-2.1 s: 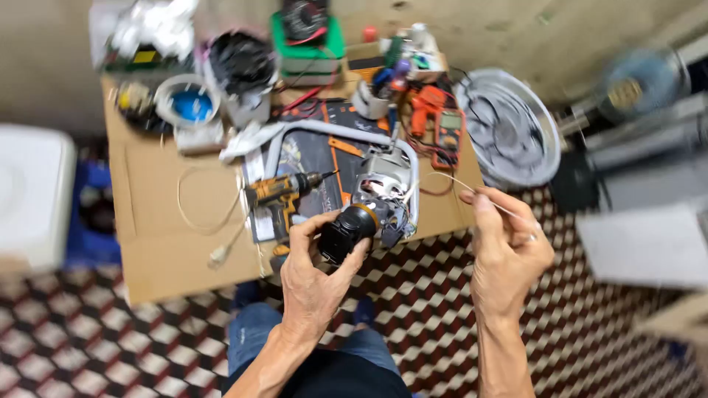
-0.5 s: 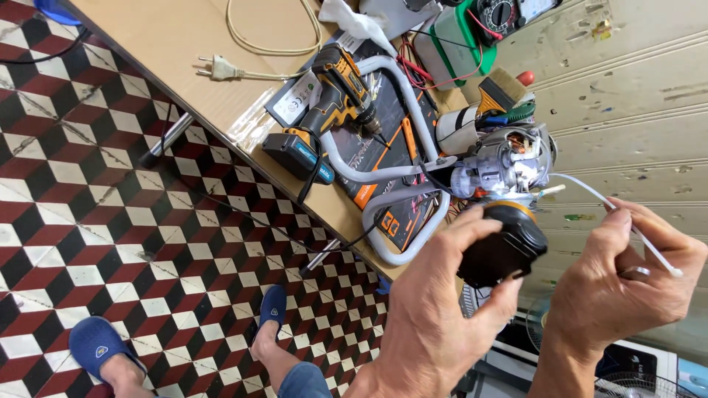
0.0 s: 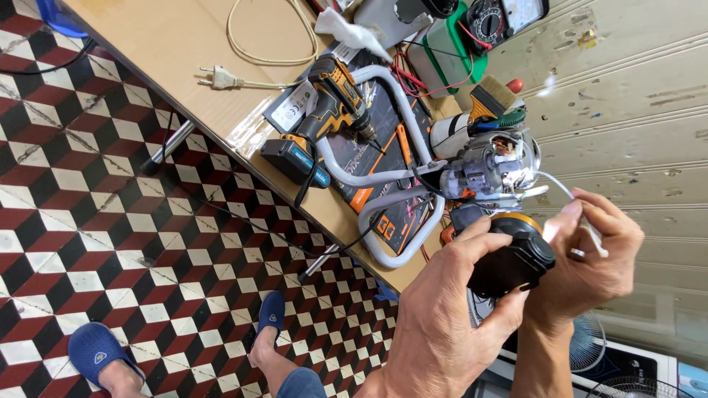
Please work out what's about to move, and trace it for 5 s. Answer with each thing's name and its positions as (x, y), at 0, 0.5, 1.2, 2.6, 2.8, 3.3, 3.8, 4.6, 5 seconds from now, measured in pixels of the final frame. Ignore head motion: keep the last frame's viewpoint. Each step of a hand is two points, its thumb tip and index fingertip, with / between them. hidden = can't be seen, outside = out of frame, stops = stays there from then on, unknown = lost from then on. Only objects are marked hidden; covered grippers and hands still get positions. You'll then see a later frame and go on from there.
black headlamp with gold rim: (511, 254) (511, 282) (562, 290) (541, 218) (464, 195) (377, 174) (482, 237) (486, 258) (493, 265)
white zip tie: (575, 205) (568, 246) (595, 275) (531, 263) (567, 294) (495, 326) (489, 315) (517, 260) (506, 257)
left hand: (522, 292)/(494, 242) (524, 315)/(499, 260) (575, 323)/(549, 244) (553, 237)/(526, 191) (477, 203)/(450, 165) (396, 177)/(368, 147) (493, 272)/(469, 224) (496, 292)/(477, 241) (504, 297)/(485, 246)
right hand: (573, 207)/(583, 206) (567, 224)/(574, 232) (587, 279)/(598, 279) (532, 287)/(524, 283) (572, 305)/(571, 305) (485, 339)/(482, 327) (510, 306)/(487, 299) (535, 260)/(515, 259) (522, 253)/(503, 250)

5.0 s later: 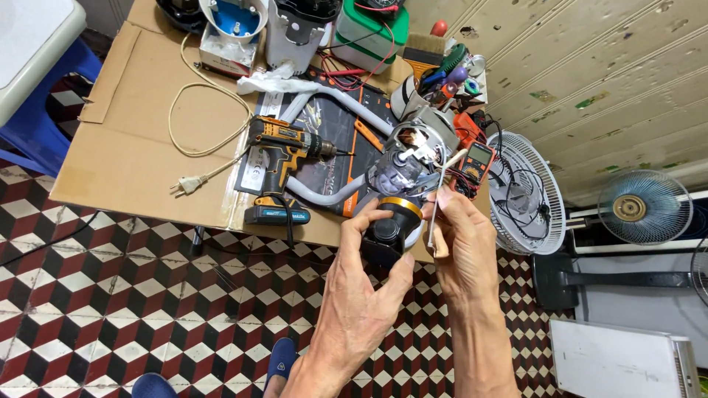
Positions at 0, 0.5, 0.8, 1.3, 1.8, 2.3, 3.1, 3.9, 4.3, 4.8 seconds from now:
black headlamp with gold rim: (391, 231) (373, 244) (343, 268) hidden hidden hidden (196, 206) (331, 224) (332, 210) (301, 184)
white zip tie: (437, 205) (477, 201) (486, 206) (473, 217) (437, 255) (411, 267) (457, 220) hidden hidden hidden
orange and black cordless drill: (282, 149) (282, 149) (282, 149) (282, 149) (283, 151) (216, 146) (144, 108) stops
fan motor on grey tubular stand: (407, 163) (407, 163) (407, 163) (407, 163) (407, 163) (407, 163) (407, 163) (406, 168) (442, 139) (467, 97)
left hand: (408, 256)/(381, 217) (375, 261)/(364, 234) (332, 239)/(338, 245) (284, 190)/(259, 187) (286, 186)/(260, 183) (235, 185)/(223, 197) (214, 167)/(190, 182) (325, 200)/(331, 197) (323, 179)/(330, 181) (303, 129)/(299, 145)
right hand: (448, 195)/(433, 199) (485, 211)/(467, 213) (478, 224)/(470, 216) (468, 233)/(452, 232) (428, 271)/(417, 270) (407, 277)/(398, 278) (452, 230)/(435, 232) (438, 128)/(429, 150) (479, 118)/(442, 131) (472, 146)/(456, 146)

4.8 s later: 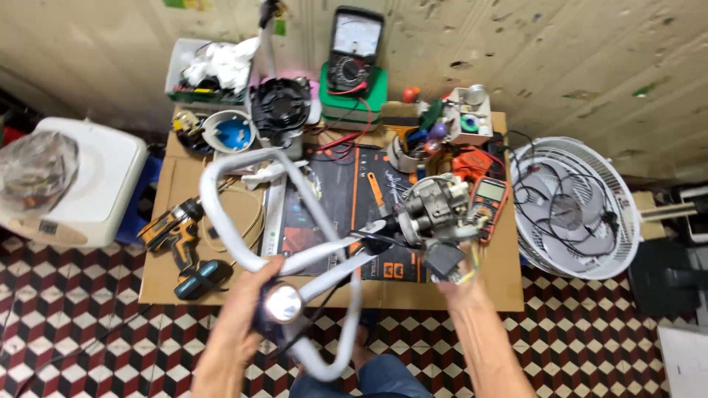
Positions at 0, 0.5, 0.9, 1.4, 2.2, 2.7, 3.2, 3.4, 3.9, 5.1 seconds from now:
black headlamp with gold rim: (281, 306) (286, 244) (298, 249) (296, 240) (303, 230) (305, 227) (306, 228) (307, 227) (303, 225) (312, 234)
white zip tie: hidden hidden hidden hidden hidden (441, 259) (469, 255) (467, 261) (473, 286) hidden
fan motor on grey tubular stand: (407, 224) (394, 235) (398, 238) (396, 231) (388, 223) (390, 217) (396, 222) (402, 220) (408, 216) (416, 199)
left hand: (277, 259)/(281, 265) (302, 208)/(303, 215) (317, 214)/(313, 221) (315, 207)/(309, 218) (324, 200)/(319, 209) (325, 199)/(319, 214) (328, 202)/(318, 216) (329, 201)/(322, 211) (326, 199)/(322, 208) (322, 208)/(332, 218)
right hand: (460, 227)/(445, 227) (390, 257)/(388, 263) (385, 264)/(388, 271) (387, 259)/(388, 265) (393, 253)/(392, 259) (432, 257)/(434, 255) (440, 246)/(439, 248) (438, 249)/(438, 247) (444, 267)/(440, 264) (492, 174)/(464, 191)

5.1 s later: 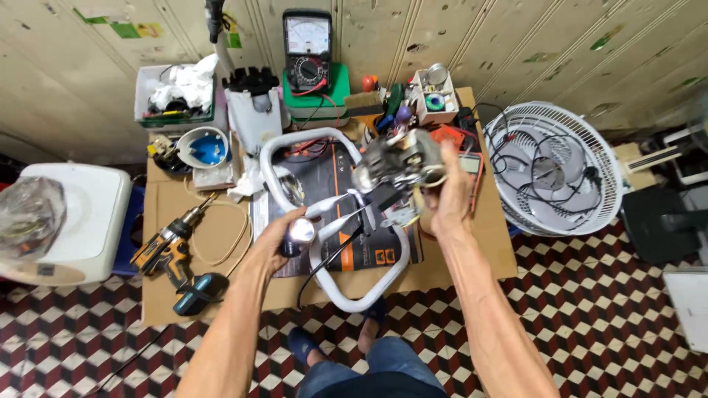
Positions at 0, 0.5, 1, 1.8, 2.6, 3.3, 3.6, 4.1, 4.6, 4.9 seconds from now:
black headlamp with gold rim: (298, 235) (294, 238) (268, 267) (257, 285) (296, 277) (306, 272) (305, 274) outside outside outside
fan motor on grey tubular stand: (382, 182) (348, 191) (324, 206) (325, 219) (339, 223) (343, 218) (349, 217) stops
left hand: (303, 209)/(315, 217) (291, 217)/(301, 224) (262, 243)/(273, 246) (264, 246)/(268, 233) (308, 235)/(286, 233) (316, 230)/(291, 231) (311, 232)/(298, 241) outside outside outside
right hand: (449, 146)/(428, 167) (367, 169)/(351, 174) (337, 194)/(342, 201) (341, 175)/(346, 187) (353, 179)/(349, 194) (354, 176)/(351, 190) (359, 177)/(362, 183) (416, 235)/(409, 245) outside outside/(342, 389)

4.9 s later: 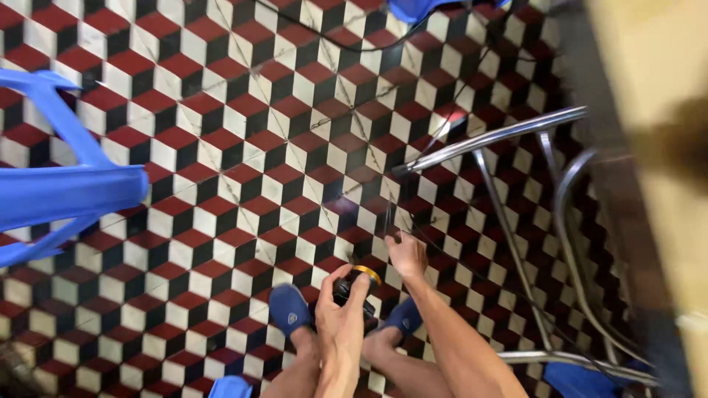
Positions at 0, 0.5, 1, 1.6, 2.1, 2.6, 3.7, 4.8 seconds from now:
black headlamp with gold rim: (355, 289) (364, 290) outside hidden hidden hidden hidden hidden
metal tweezers: (391, 219) (442, 225) hidden hidden hidden hidden hidden hidden
right hand: (387, 237)/(396, 233) (381, 249)/(389, 252) outside outside outside outside unknown

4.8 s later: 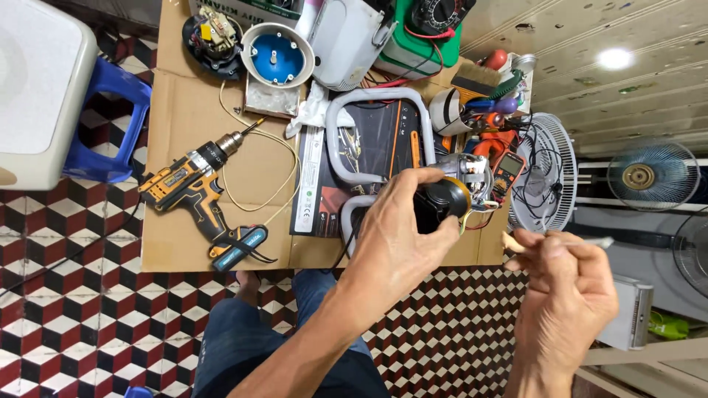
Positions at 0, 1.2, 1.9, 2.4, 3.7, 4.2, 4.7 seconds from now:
black headlamp with gold rim: (440, 205) (440, 229) (437, 235) (440, 226) (431, 179) (442, 183) (441, 215)
white zip tie: (586, 243) (547, 200) (545, 217) (529, 231) hidden hidden hidden
left hand: (450, 216)/(430, 171) (459, 258)/(425, 206) (457, 266)/(427, 218) (458, 257)/(423, 205) (432, 211)/(417, 166) (451, 208)/(425, 164) (448, 249)/(429, 191)
right hand: (552, 244)/(547, 235) (538, 201)/(541, 189) (543, 222)/(546, 210) (533, 243)/(535, 229) (422, 211)/(426, 202) (432, 234)/(435, 230) (414, 231)/(415, 232)

